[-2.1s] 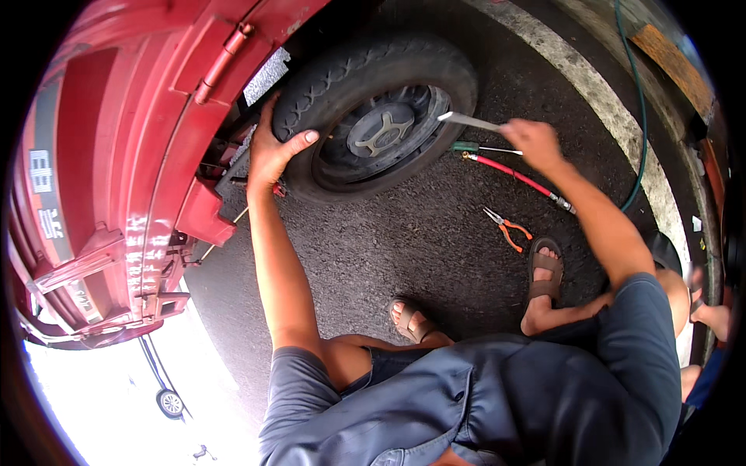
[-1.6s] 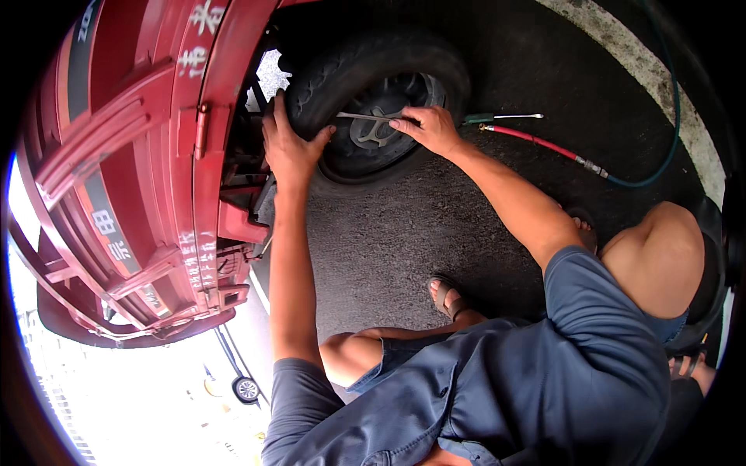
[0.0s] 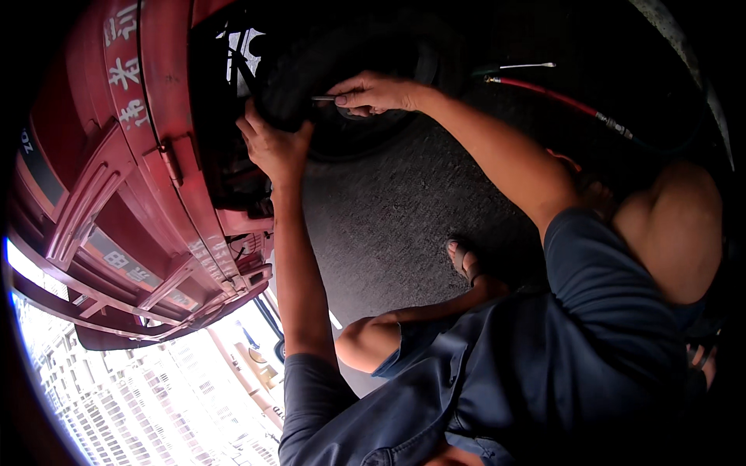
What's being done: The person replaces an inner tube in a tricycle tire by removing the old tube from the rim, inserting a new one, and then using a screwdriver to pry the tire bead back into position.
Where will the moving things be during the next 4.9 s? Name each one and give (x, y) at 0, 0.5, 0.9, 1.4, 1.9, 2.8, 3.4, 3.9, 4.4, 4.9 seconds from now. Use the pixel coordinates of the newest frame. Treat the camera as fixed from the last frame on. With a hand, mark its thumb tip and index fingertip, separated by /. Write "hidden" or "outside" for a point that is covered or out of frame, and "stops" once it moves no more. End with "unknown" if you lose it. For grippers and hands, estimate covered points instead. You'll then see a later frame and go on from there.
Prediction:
long green-handled screwdriver: (364, 100) (355, 105) (377, 150) (290, 194) (318, 184) (422, 175) (403, 119) (402, 114) (391, 242) (410, 127)
black tricycle tire on its rim: (359, 84) (356, 88) (361, 89) (353, 85) (339, 91) stops
left hand: (303, 120)/(254, 96) (303, 122)/(253, 95) (305, 127)/(252, 97) (293, 125)/(246, 106) (298, 121)/(253, 100) (299, 112)/(262, 81) stops
right hand: (337, 107)/(326, 107) (335, 116)/(327, 115) (325, 130)/(319, 138) (269, 175)/(267, 183) (311, 183)/(311, 197) (406, 180)/(421, 183) (399, 132)/(410, 121) (398, 126)/(408, 114) (380, 239)/(395, 248) (404, 135)/(416, 127)

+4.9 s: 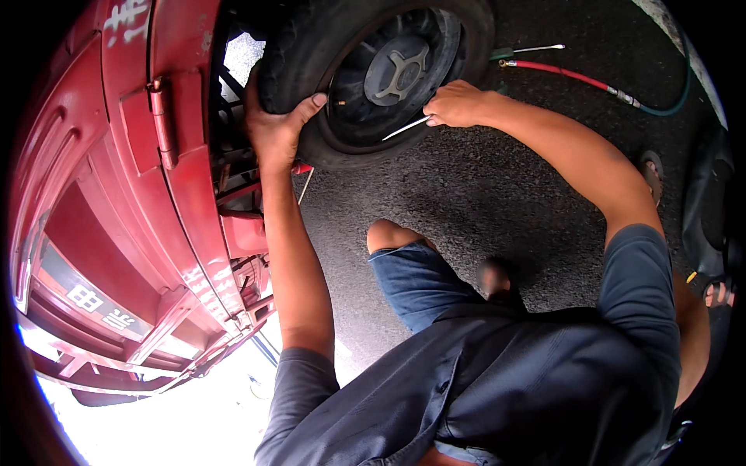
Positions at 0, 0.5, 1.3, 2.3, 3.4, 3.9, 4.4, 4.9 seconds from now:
long green-handled screwdriver: (434, 116) (430, 151) (436, 112) (410, 189) (446, 153) (287, 44) (267, 26) (265, 22)
black tricycle tire on its rim: (380, 70) (378, 72) (379, 74) (375, 73) (360, 85) (354, 103) (353, 99) (364, 91)
left hand: (325, 94)/(273, 62) (324, 98)/(268, 66) (326, 96)/(270, 64) (326, 101)/(268, 65) (332, 128)/(303, 135) (338, 123)/(306, 140) (348, 143)/(323, 146) (353, 128)/(336, 135)
right hand: (430, 125)/(439, 117) (419, 158)/(436, 159) (423, 128)/(439, 117) (399, 186)/(407, 198) (424, 162)/(440, 175) (310, 25)/(276, 4) (288, 28)/outside (287, 8)/outside

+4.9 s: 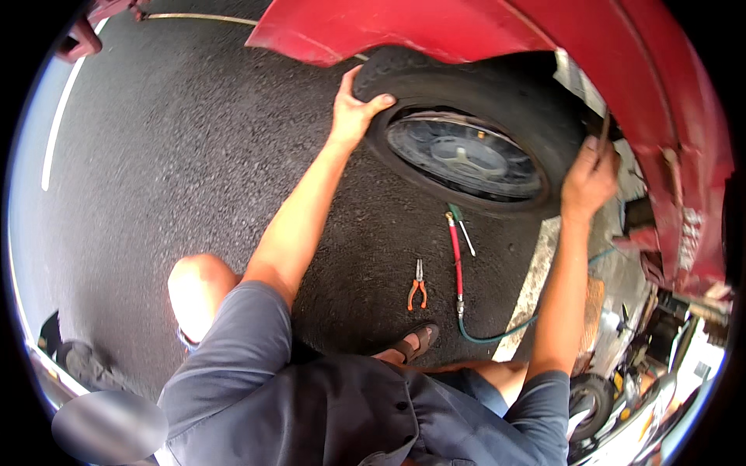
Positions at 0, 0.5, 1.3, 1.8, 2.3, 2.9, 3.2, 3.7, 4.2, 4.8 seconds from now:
long green-handled screwdriver: (603, 142) (454, 260) stops
black tricycle tire on its rim: (469, 137) (468, 139) (464, 150) (472, 144) (464, 146) (460, 150) (473, 146) (470, 141) (447, 122) (439, 108)
left hand: (396, 99)/(367, 67) (393, 101)/(367, 69) (373, 119)/(367, 74) (388, 114)/(379, 71) (373, 110)/(360, 69) (362, 114)/(359, 81) (373, 110)/(364, 68) (369, 106)/(363, 67) (370, 99)/(359, 62) (362, 90)/(348, 60)
right hand: (588, 138)/(595, 135) (535, 230)/(553, 224) (545, 91)/(562, 89) (542, 99)/(572, 97) (540, 95)/(569, 86) (537, 99)/(565, 87) (548, 95)/(566, 81) (575, 133)/(577, 137) (551, 200)/(523, 180) (547, 202)/(532, 180)

